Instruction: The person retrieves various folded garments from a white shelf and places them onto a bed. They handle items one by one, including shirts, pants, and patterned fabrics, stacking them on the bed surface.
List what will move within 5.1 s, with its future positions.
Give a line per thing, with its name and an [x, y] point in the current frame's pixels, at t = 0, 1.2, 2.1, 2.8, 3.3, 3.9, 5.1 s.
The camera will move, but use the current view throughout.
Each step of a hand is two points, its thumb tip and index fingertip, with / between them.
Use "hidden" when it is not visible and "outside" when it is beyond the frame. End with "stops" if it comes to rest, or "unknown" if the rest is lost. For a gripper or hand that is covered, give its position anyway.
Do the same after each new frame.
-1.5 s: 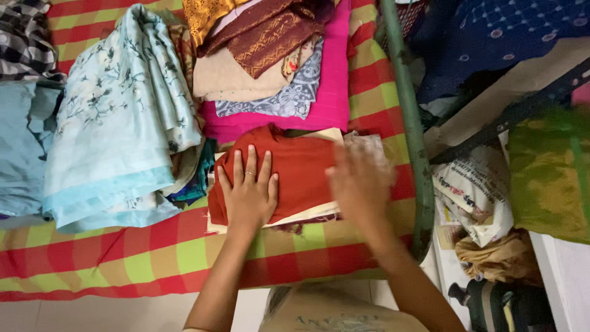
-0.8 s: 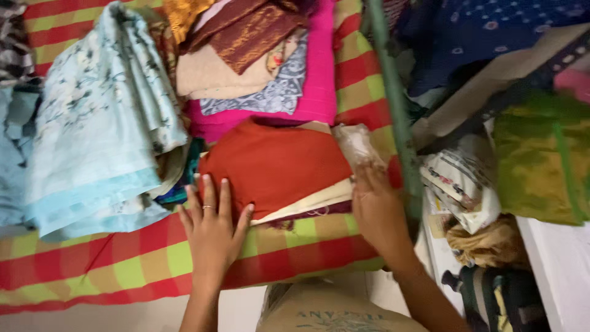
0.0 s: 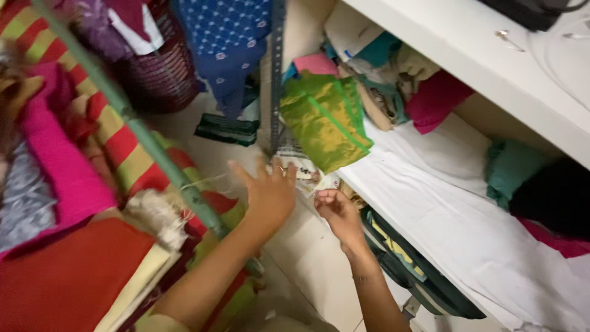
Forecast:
green and gold folded cloth: [324, 120] [317, 122] [312, 185] [328, 232] [294, 245] [80, 283] [101, 245]
left hand: [288, 183]/[288, 162] [311, 167]/[306, 156] [295, 192]/[320, 192] [307, 216]/[329, 216] [241, 210]/[267, 202] outside [76, 262]/[41, 247]
right hand: [318, 207]/[318, 196] [334, 138]/[327, 136] [291, 265]/[280, 233] [357, 222]/[355, 213] [336, 237]/[348, 192] [76, 222]/[60, 196] [77, 254]/[55, 231]

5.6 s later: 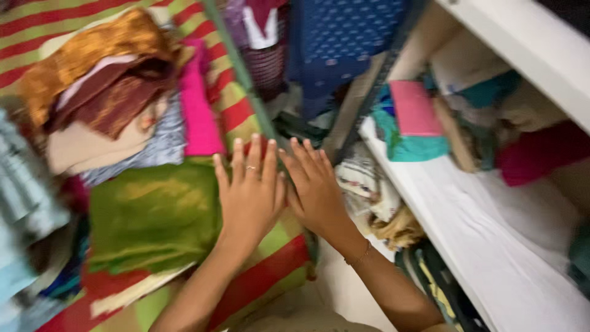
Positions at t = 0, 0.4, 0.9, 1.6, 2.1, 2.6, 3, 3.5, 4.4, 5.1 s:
pink and red plastic packet: [414, 108] [414, 108] [414, 108] [416, 114] [392, 127] [237, 105] [230, 127] [235, 120] [237, 141] [237, 141]
left hand: [280, 177]/[270, 145] [372, 165]/[376, 137] [356, 163]/[365, 145] [366, 153]/[358, 146] [371, 100]/[366, 94] [220, 96]/[210, 90] [226, 132]/[227, 124] [239, 142]/[222, 123] [270, 131]/[265, 108] [350, 167]/[351, 157]
right hand: [287, 183]/[283, 151] [375, 179]/[386, 156] [384, 149]/[403, 133] [419, 143]/[418, 142] [432, 171]/[420, 166] [272, 136]/[270, 122] [239, 169]/[235, 162] [247, 170]/[241, 161] [295, 145]/[289, 137] [397, 172]/[400, 176]

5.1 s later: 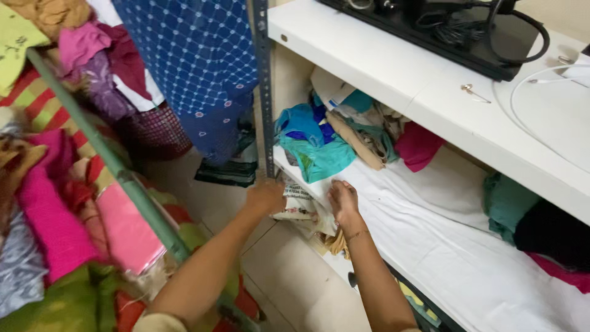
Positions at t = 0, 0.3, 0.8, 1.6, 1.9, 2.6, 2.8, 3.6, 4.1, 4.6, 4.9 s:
royal blue garment bundle with teal ties: [306, 125] [306, 125] [306, 125] [307, 122] [305, 123] [318, 116] [314, 153] [288, 224] [294, 261] [382, 224] [406, 291]
left hand: [282, 197]/[281, 184] [279, 200]/[279, 190] [280, 207]/[278, 197] [284, 216]/[287, 204] [284, 215]/[288, 201] [295, 180]/[279, 149] [307, 171]/[277, 139] [310, 191]/[307, 178] [327, 201]/[303, 180] [290, 261]/[250, 237] [293, 247]/[298, 245]
right hand: [334, 182]/[339, 184] [335, 162]/[344, 169] [327, 156]/[341, 160] [296, 145]/[301, 120] [313, 128]/[315, 118] [359, 118]/[341, 119] [361, 138]/[341, 139] [324, 202]/[311, 201] [326, 217]/[321, 197] [421, 182]/[401, 160] [419, 219]/[408, 201]

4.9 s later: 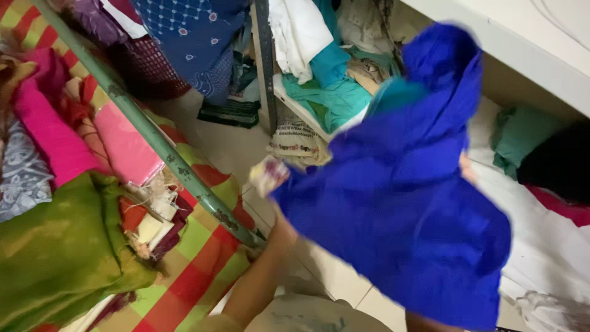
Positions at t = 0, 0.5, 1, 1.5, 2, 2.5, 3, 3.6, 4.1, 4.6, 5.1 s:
royal blue garment bundle with teal ties: [406, 198] [333, 217] [391, 174] [292, 206] [155, 151] [161, 164] [115, 191] stops
turquoise blue folded garment: [329, 65] [329, 65] [329, 65] [329, 65] [329, 65] [329, 65] [329, 65] [329, 65] [333, 75] [345, 71] [327, 80]
left hand: [292, 181]/[297, 185] [301, 188]/[319, 192] [259, 206]/[266, 194] [239, 240]/[232, 190] [118, 189]/[128, 178] [115, 205]/[79, 191] [124, 179]/[95, 162] [288, 104]/[277, 90] [282, 117]/[282, 94] [282, 117]/[278, 102] [292, 83]/[315, 97]
right hand: [424, 138]/[413, 123] [379, 207]/[371, 191] [421, 187]/[420, 170] [299, 195]/[293, 171] [131, 177]/[102, 150] [145, 190]/[125, 161] [143, 197]/[128, 170] [293, 126]/[310, 94] [319, 87]/[351, 67] [349, 75]/[354, 72] [325, 140]/[323, 129]

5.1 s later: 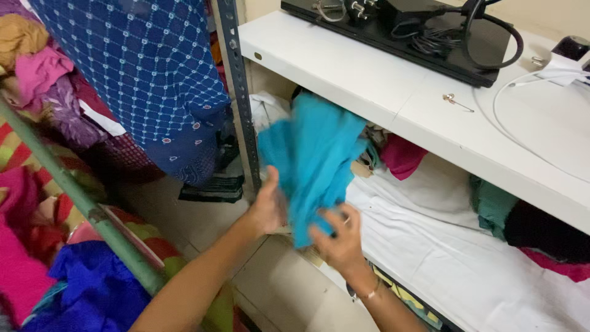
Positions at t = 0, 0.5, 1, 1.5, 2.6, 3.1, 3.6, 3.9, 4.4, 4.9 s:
turquoise blue folded garment: [312, 161] [314, 196] [241, 238] [129, 295] [82, 304] stops
white folded cloth: [267, 111] [267, 111] [267, 111] [267, 111] [267, 111] [267, 111] [267, 111] [281, 120] [291, 135] [287, 161]
left hand: [278, 171]/[302, 177] [286, 204]/[298, 203] [172, 297]/[118, 222] outside [145, 300]/[133, 267] [290, 195]/[294, 189] [259, 183]/[252, 174] [262, 183]/[256, 172] [267, 163]/[257, 155] [260, 166]/[273, 159]
right hand: [318, 227]/[316, 220] [350, 207]/[345, 198] [264, 268]/[251, 238] [132, 306]/[93, 293] [164, 306]/[149, 286] [284, 216]/[287, 194] [281, 178]/[309, 135] [282, 157]/[291, 127] [305, 142]/[316, 122] [276, 232]/[253, 226]

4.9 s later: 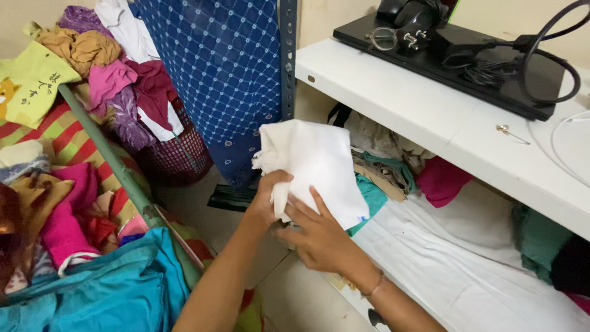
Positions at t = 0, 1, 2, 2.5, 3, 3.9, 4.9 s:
white folded cloth: [313, 171] [285, 173] [68, 295] stops
mint green garment: [371, 198] [371, 198] [371, 198] [371, 198] [371, 198] [338, 178] [137, 296]
left hand: [289, 172]/[300, 168] [210, 204]/[209, 168] [126, 319]/[97, 287] [293, 217]/[287, 198] [294, 223]/[292, 208] [318, 196]/[298, 173] [113, 227]/[120, 209]
right hand: [299, 237]/[279, 228] [285, 231]/[288, 196] [143, 327]/[132, 286] [304, 226]/[316, 203] [312, 221]/[322, 187] [356, 180]/[343, 176] [217, 228]/[219, 197]

